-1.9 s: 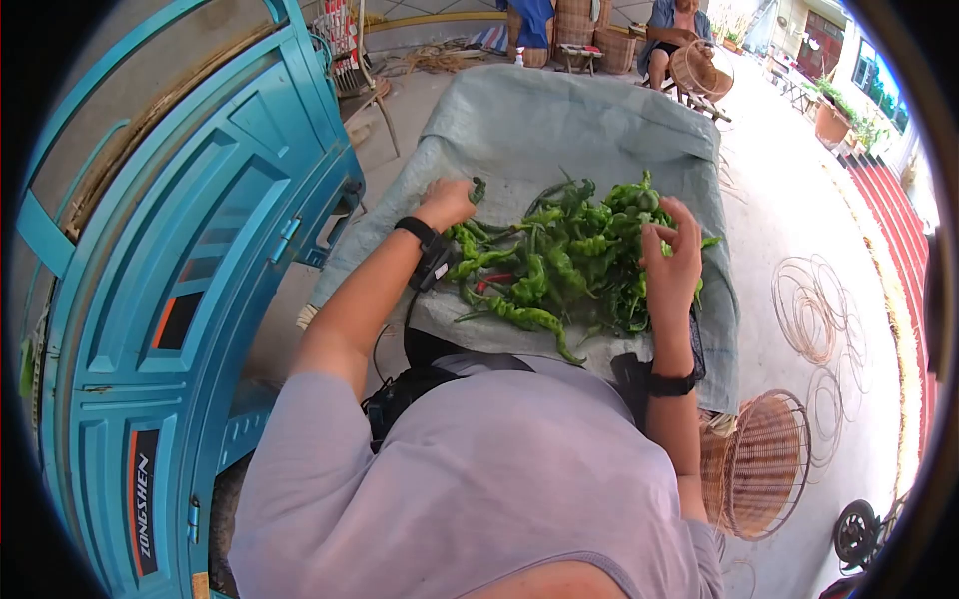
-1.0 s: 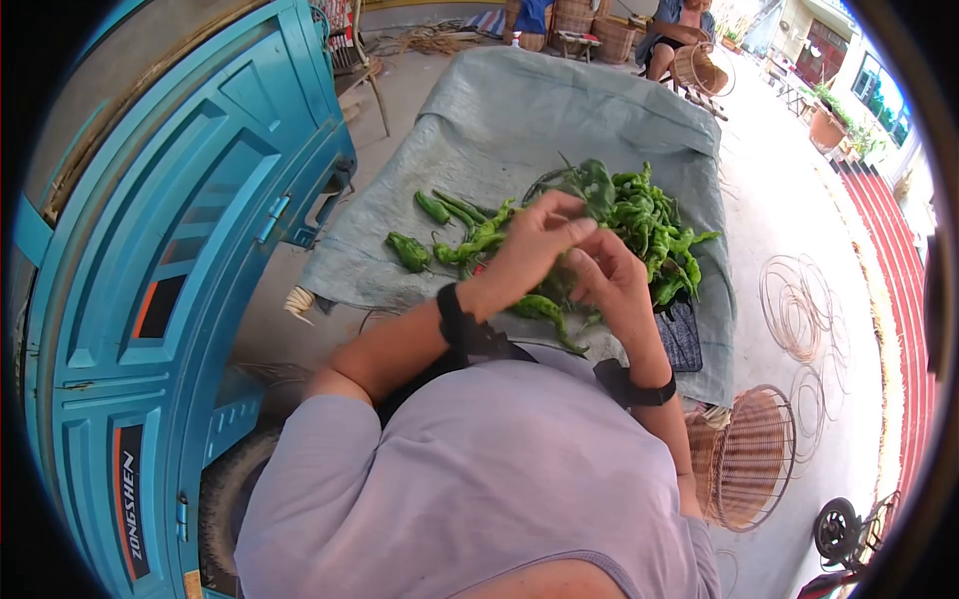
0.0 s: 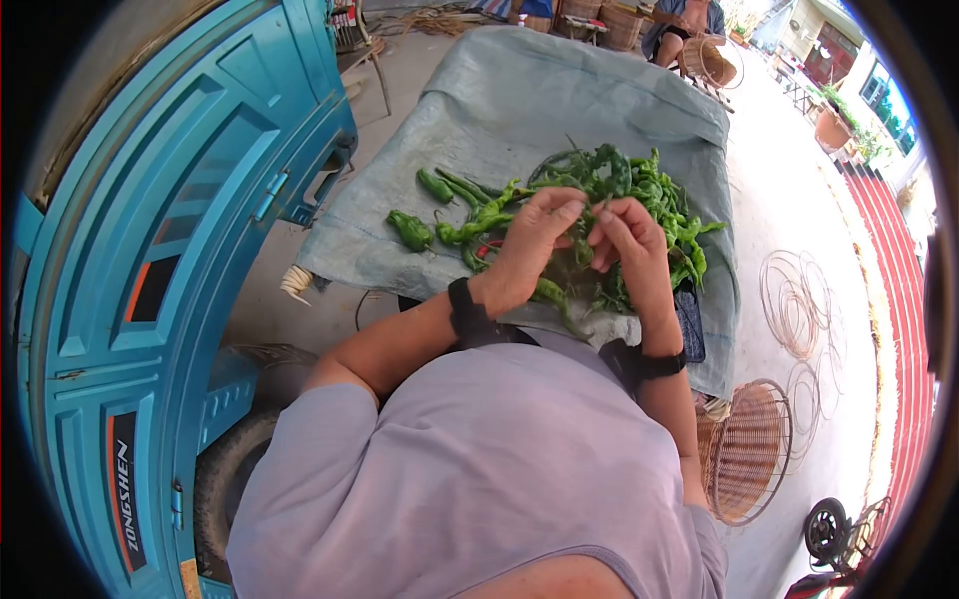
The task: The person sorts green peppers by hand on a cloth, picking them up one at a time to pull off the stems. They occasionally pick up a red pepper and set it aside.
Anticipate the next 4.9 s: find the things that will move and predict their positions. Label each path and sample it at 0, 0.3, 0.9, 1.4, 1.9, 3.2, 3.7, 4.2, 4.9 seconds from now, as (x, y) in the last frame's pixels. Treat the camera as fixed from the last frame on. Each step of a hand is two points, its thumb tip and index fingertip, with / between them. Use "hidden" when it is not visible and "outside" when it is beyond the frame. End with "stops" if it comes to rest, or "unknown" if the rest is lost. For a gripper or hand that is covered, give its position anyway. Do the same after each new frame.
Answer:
small dark green curved pepper: (577, 207) (565, 187) (561, 181) (561, 181) (561, 181) hidden hidden hidden hidden
long light green pepper: (474, 228) (474, 228) (474, 228) (503, 190) (526, 162) (533, 214) (528, 212) (553, 210) (553, 210)
left hand: (578, 208)/(578, 196) (560, 206)/(560, 182) (533, 199)/(536, 183) (497, 232)/(494, 196) (515, 196)/(520, 150) (539, 174)/(551, 164) (498, 155)/(509, 162) (460, 227)/(454, 198) (451, 199)/(444, 186)
right hand: (605, 213)/(595, 211) (607, 206)/(598, 193) (637, 208)/(626, 199) (587, 236)/(575, 227) (589, 232)/(577, 222) (554, 259)/(553, 227) (582, 232)/(567, 224) (596, 225)/(590, 198) (591, 240)/(577, 231)

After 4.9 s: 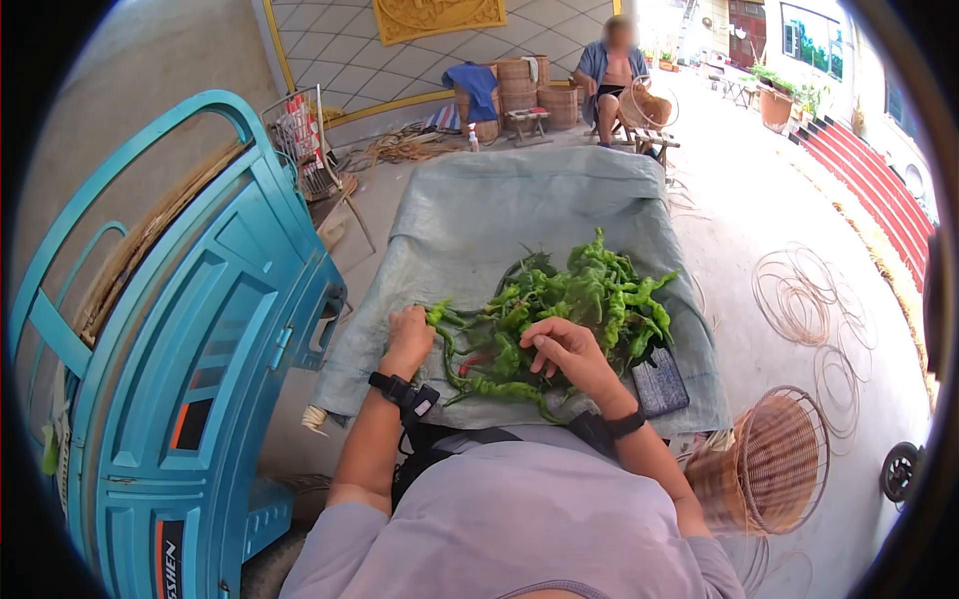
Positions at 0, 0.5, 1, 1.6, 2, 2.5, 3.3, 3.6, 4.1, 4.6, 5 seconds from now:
wrinkled light green pepper: (442, 313) (541, 301) (495, 321) (440, 343) stops
smooth tapered green pepper: hidden hidden (555, 284) (538, 348) (530, 311) (519, 303) hidden hidden hidden hidden hidden
stubby wide green pepper: (397, 364) (397, 364) (397, 364) (397, 364) (397, 364) (427, 359) (482, 348) (529, 369) (533, 352) (544, 358) (543, 354)
left hand: (431, 329)/(423, 319) (518, 346)/(511, 328) (493, 320)/(496, 308) (524, 366)/(549, 329) (469, 343)/(466, 310) (433, 367)/(428, 351) (477, 354)/(483, 335) (529, 387)/(539, 361) (531, 369)/(530, 341) (539, 383)/(546, 345) (531, 375)/(542, 349)
right hand: (538, 339)/(526, 335) (543, 325)/(537, 313) (565, 304)/(560, 289) (544, 333)/(533, 317) (547, 318)/(543, 289) (545, 321)/(536, 295) (542, 328)/(531, 321) (548, 329)/(536, 323) (557, 324)/(546, 320) (565, 318)/(551, 316) (565, 319)/(549, 316)

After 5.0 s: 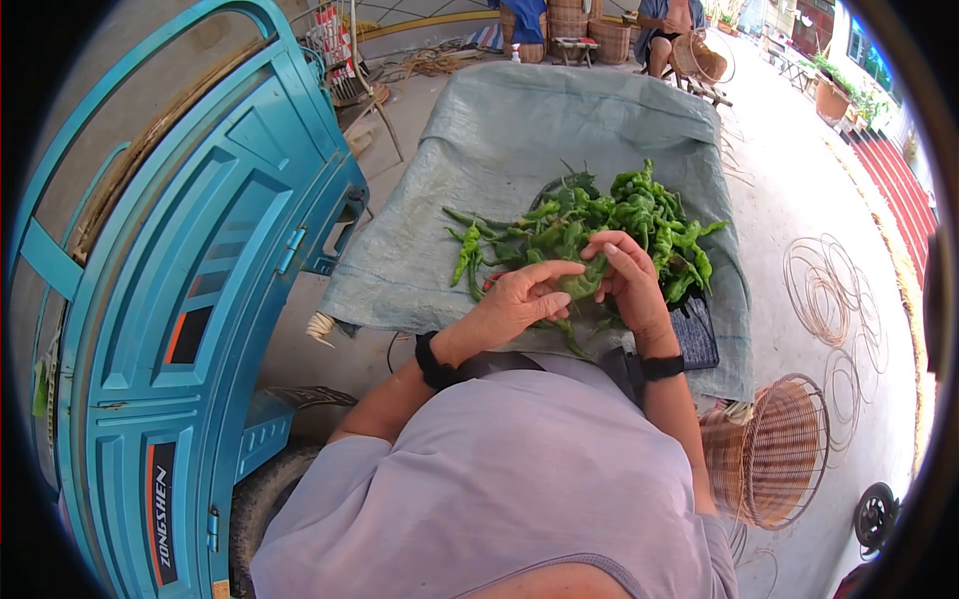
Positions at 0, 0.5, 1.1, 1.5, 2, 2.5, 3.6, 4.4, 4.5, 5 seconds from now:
stubby wide green pepper: (583, 279) (577, 273) (575, 273) (580, 291) (581, 293) (583, 296) stops
left hand: (566, 300)/(581, 273) (557, 289)/(569, 261) (555, 289)/(564, 262) (561, 314)/(577, 291) (553, 304)/(573, 290) (552, 305)/(573, 296) stops
right hand: (610, 245)/(593, 238) (604, 248)/(587, 244) (600, 251)/(583, 249) (597, 254)/(583, 250) stops

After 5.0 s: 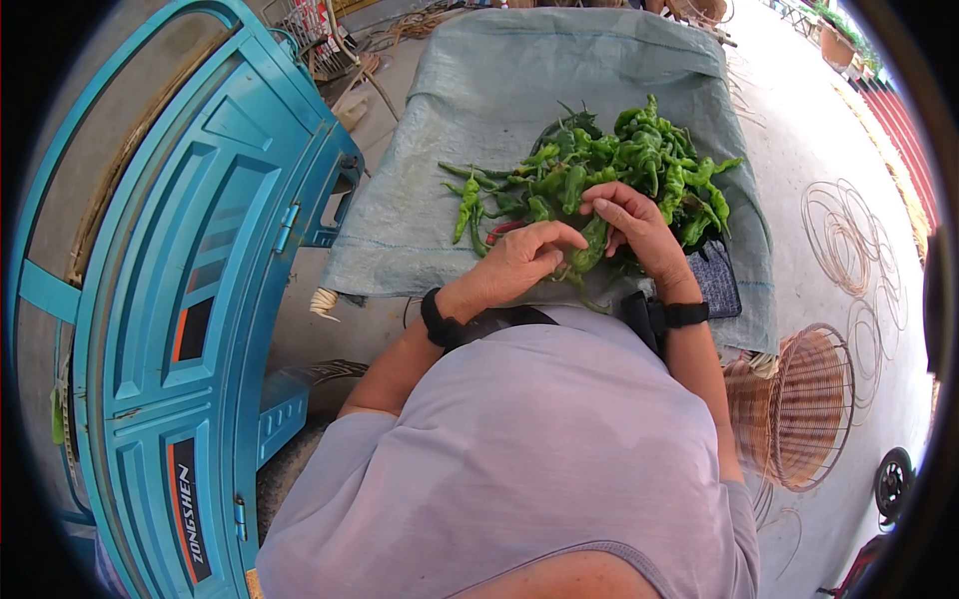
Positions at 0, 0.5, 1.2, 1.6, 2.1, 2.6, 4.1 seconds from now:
wrinkled light green pepper: (466, 207) (466, 207) (466, 207) (466, 207) (466, 207) (466, 207) (577, 190)
stubby wide green pepper: (589, 246) (589, 244) (587, 244) (586, 244) (585, 239) (554, 160) hidden
left hand: (560, 257)/(579, 244) (559, 256)/(579, 244) (557, 253)/(577, 244) (559, 251)/(575, 242) (564, 262)/(571, 227) (539, 193)/(528, 163) (579, 192)/(567, 145)
right hand: (599, 200)/(586, 197) (600, 201)/(586, 197) (600, 202)/(586, 198) (600, 202)/(587, 198) (602, 199)/(591, 194) (617, 187)/(595, 187) (594, 212)/(584, 213)

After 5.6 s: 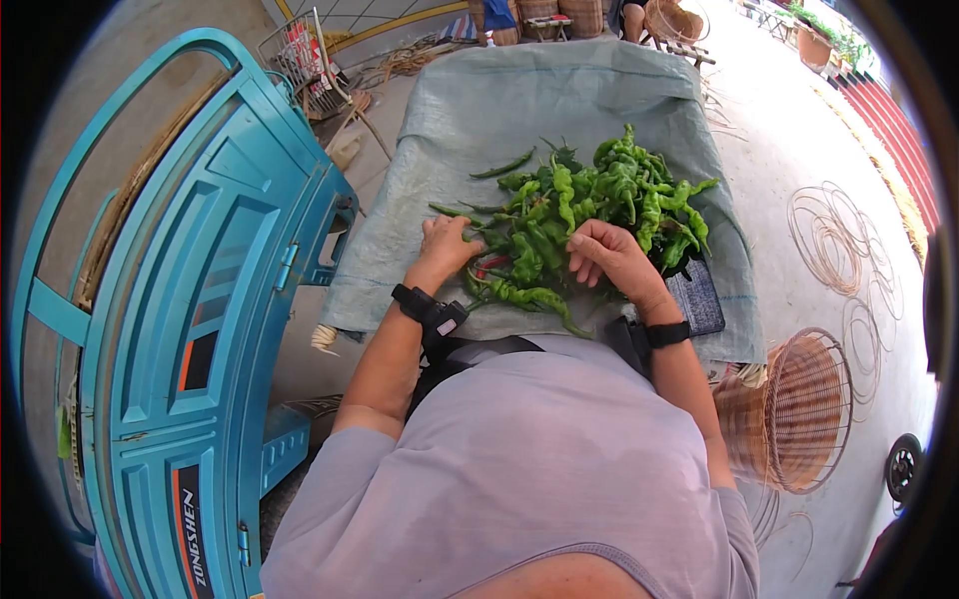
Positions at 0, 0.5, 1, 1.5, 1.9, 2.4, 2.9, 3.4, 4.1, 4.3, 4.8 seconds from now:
small red and green pepper: (490, 264) (490, 264) (490, 264) (490, 264) (490, 264) hidden hidden hidden hidden (475, 212) (463, 133)
left hand: (479, 248)/(465, 222) (476, 247)/(464, 226) (475, 248)/(470, 223) (476, 248)/(470, 225) (479, 250)/(477, 226) (488, 268)/(494, 233) (502, 282)/(501, 238) (507, 281)/(509, 248) (483, 254)/(499, 220) (465, 230)/(470, 197) (472, 151)/(461, 119)
right hand: (575, 237)/(573, 252) (574, 239)/(572, 254) (574, 239)/(570, 253) (576, 240)/(571, 253) (575, 240)/(570, 252) (574, 239)/(570, 252) (657, 208)/(636, 216) outside outside outside outside

